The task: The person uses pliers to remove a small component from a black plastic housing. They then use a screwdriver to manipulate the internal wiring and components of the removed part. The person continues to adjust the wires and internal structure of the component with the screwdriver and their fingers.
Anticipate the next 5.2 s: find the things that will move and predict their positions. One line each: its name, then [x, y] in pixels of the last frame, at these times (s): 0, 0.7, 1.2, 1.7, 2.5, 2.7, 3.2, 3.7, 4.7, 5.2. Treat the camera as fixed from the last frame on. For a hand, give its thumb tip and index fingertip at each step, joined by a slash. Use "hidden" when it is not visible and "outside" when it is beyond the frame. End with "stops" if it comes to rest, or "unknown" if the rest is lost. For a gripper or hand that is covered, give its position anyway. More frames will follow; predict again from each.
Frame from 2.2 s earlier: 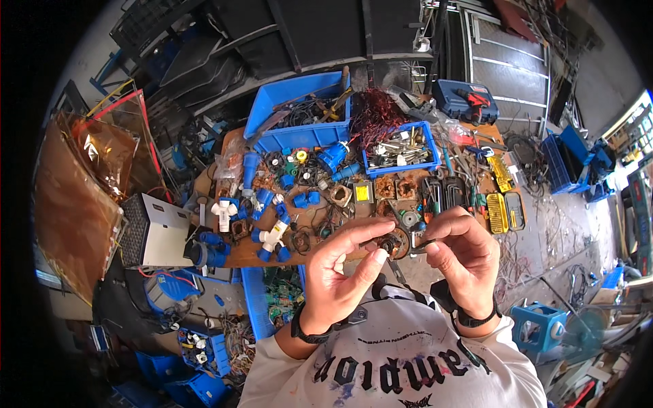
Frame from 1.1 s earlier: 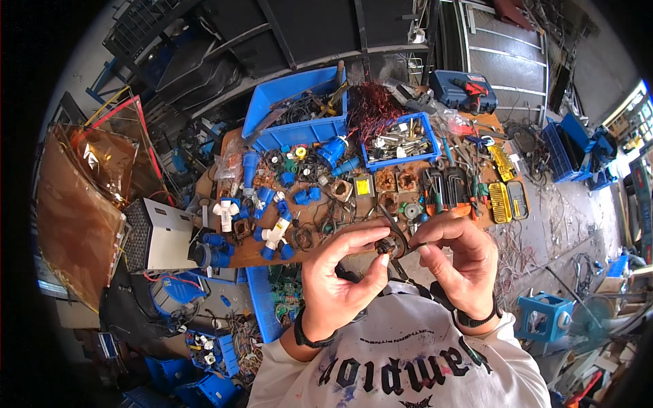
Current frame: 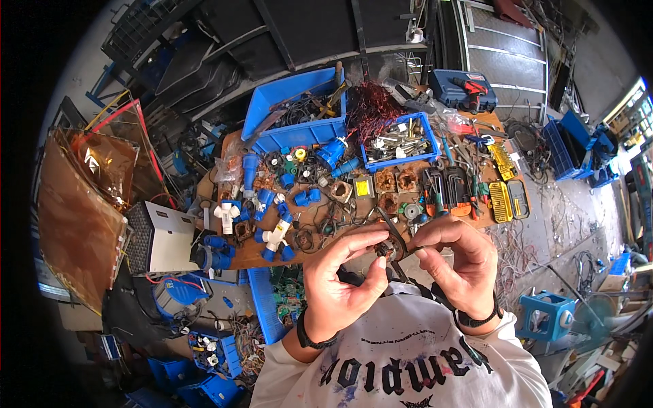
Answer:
small dark screwdriver bit: [410, 252] [411, 253] [408, 257] [407, 260] [409, 257] [409, 256] [409, 255] [418, 250] [403, 262] [393, 254]
left hand: [382, 262]/[380, 233] [384, 263]/[380, 235] [380, 264]/[380, 241] [378, 266]/[377, 244] [383, 265]/[380, 241] [383, 263]/[379, 242] [384, 265]/[377, 240] [392, 274]/[382, 240] [389, 262]/[371, 235] [387, 259]/[370, 234]
right hand: [419, 252]/[421, 243] [420, 254]/[421, 245] [419, 258]/[418, 250] [417, 262]/[416, 254] [419, 258]/[418, 250] [419, 257]/[418, 249] [418, 256]/[417, 248] [421, 253]/[422, 239] [407, 262]/[412, 251] [397, 260]/[402, 251]

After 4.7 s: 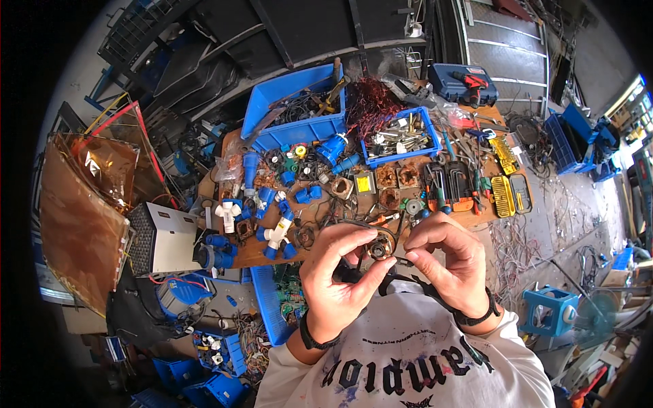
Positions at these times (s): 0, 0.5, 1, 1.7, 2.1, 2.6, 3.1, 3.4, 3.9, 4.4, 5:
small round motor component with wiring and metal bracket: [380, 247] [376, 247] [376, 250] [378, 256] [378, 257] [379, 256] [381, 251] [374, 250] [325, 247] [251, 241] [224, 241]
small dark screwdriver bit: [403, 260] [393, 252] [388, 254] [389, 254] [390, 255] [391, 254] [392, 248] [385, 248] [335, 243] hidden hidden
left hand: [389, 260]/[369, 233] [386, 257]/[369, 232] [383, 259]/[368, 238] [382, 262]/[376, 246] [382, 263]/[374, 249] [383, 261]/[376, 246] [387, 260]/[376, 245] [379, 259]/[366, 244] [331, 255]/[312, 240] [258, 249]/[237, 236] [232, 249]/[211, 235]
right hand: [407, 260]/[412, 249] [397, 258]/[401, 249] [391, 260]/[394, 251] [393, 259]/[396, 253] [394, 259]/[397, 253] [396, 259]/[397, 252] [396, 254]/[399, 247] [388, 253]/[389, 246] [338, 248]/[339, 244] [260, 245]/[258, 238] [230, 248]/[230, 239]

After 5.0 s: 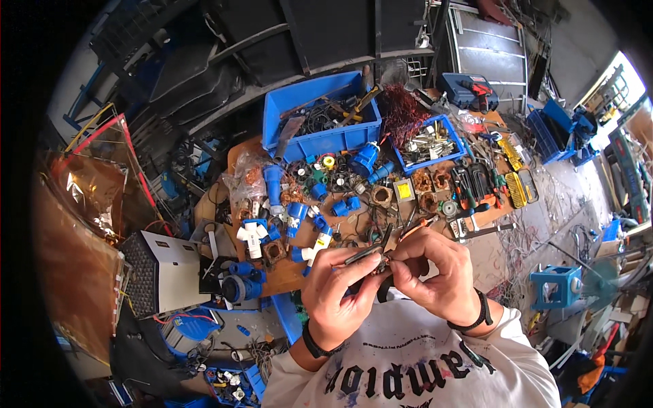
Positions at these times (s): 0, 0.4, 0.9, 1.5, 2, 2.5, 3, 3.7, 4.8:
small round motor component with wiring and metal bracket: [381, 262] [381, 266] [387, 271] [380, 275] [379, 272] [377, 269] [385, 272] [368, 271] [360, 276]
left hand: [379, 270]/[374, 257] [381, 272]/[376, 258] [379, 276]/[383, 267] [383, 282]/[376, 268] [383, 278]/[376, 263] [375, 275]/[372, 264] [374, 277]/[381, 265] [382, 280]/[360, 257] [375, 286]/[350, 261]

